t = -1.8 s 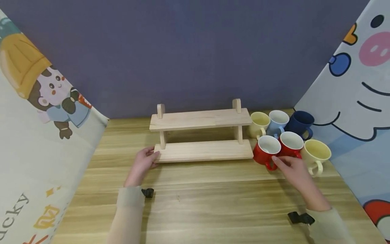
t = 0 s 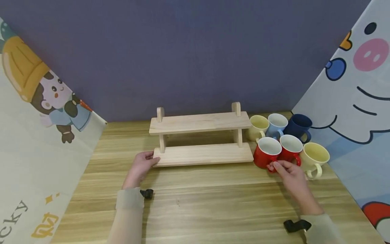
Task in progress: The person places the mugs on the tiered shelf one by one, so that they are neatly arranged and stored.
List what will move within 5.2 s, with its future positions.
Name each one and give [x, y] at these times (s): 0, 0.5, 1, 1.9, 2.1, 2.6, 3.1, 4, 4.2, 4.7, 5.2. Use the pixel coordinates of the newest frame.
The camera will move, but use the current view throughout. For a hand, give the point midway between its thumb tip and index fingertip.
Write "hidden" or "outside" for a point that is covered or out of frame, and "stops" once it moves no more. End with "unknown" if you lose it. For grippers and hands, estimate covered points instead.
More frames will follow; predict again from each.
red mug with white interior: [268, 152] [266, 143] [236, 131] [180, 115] [173, 113] [169, 113] stops
right hand: [276, 163] [274, 157] [242, 143] [181, 126] [172, 124] [165, 123] [167, 124] [203, 125] [218, 125] [252, 130] [276, 133]

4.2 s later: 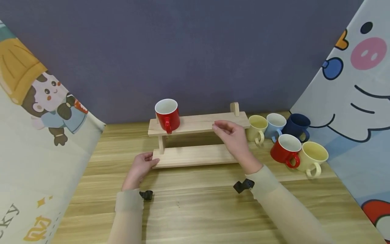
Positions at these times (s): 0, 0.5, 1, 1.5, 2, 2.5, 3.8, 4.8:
red mug with white interior: [286, 149] [286, 149] [286, 149] [286, 149] [286, 149] [286, 149] [286, 150] [283, 137]
right hand: [216, 125] [250, 130] [274, 133] [299, 143] [305, 153] [300, 158] [292, 160] [287, 150]

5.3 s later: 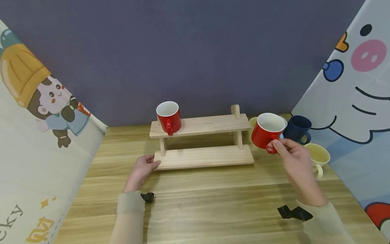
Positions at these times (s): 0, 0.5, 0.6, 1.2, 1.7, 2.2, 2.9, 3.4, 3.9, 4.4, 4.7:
red mug with white interior: [268, 131] [243, 122] [237, 121] [209, 114] [198, 113] [195, 115] stops
right hand: [274, 144] [250, 133] [244, 132] [212, 124] [198, 122] [193, 123] [196, 125] [212, 124] [236, 124] [260, 127] [275, 131]

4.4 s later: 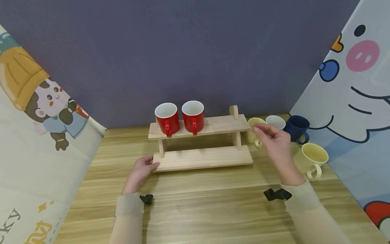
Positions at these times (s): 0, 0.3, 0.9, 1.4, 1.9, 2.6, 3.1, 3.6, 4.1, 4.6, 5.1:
pale yellow mug: [311, 159] [311, 159] [311, 159] [311, 159] [311, 159] [311, 160] [310, 159] [303, 157] [293, 143] [277, 134] [257, 123]
right hand: [258, 127] [273, 131] [299, 139] [324, 151] [331, 166] [315, 170] [316, 170] [311, 169] [301, 155] [284, 144] [263, 132]

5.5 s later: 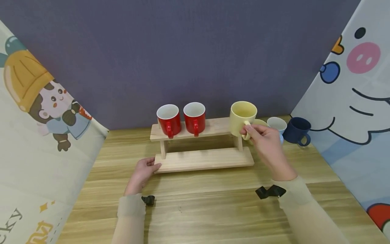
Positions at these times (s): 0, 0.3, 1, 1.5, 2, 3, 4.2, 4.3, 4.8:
pale yellow mug: [243, 119] [233, 116] [223, 116] stops
pale yellow mug: [260, 123] [260, 123] [260, 123] [260, 123] [260, 123] [260, 123] [257, 132] stops
right hand: [246, 126] [236, 123] [224, 122] [224, 122] [236, 123] [272, 134] [264, 138] stops

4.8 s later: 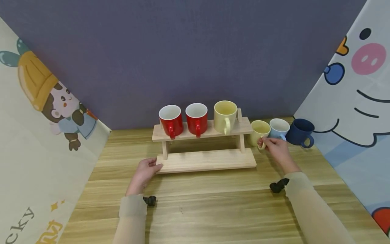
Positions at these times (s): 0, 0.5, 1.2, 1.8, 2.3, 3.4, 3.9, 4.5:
pale yellow mug: [259, 134] [259, 134] [264, 127] [269, 127] [267, 132] [219, 147] [190, 154] [177, 154]
right hand: [265, 139] [266, 139] [269, 135] [275, 136] [272, 143] [224, 162] [194, 169] [176, 168]

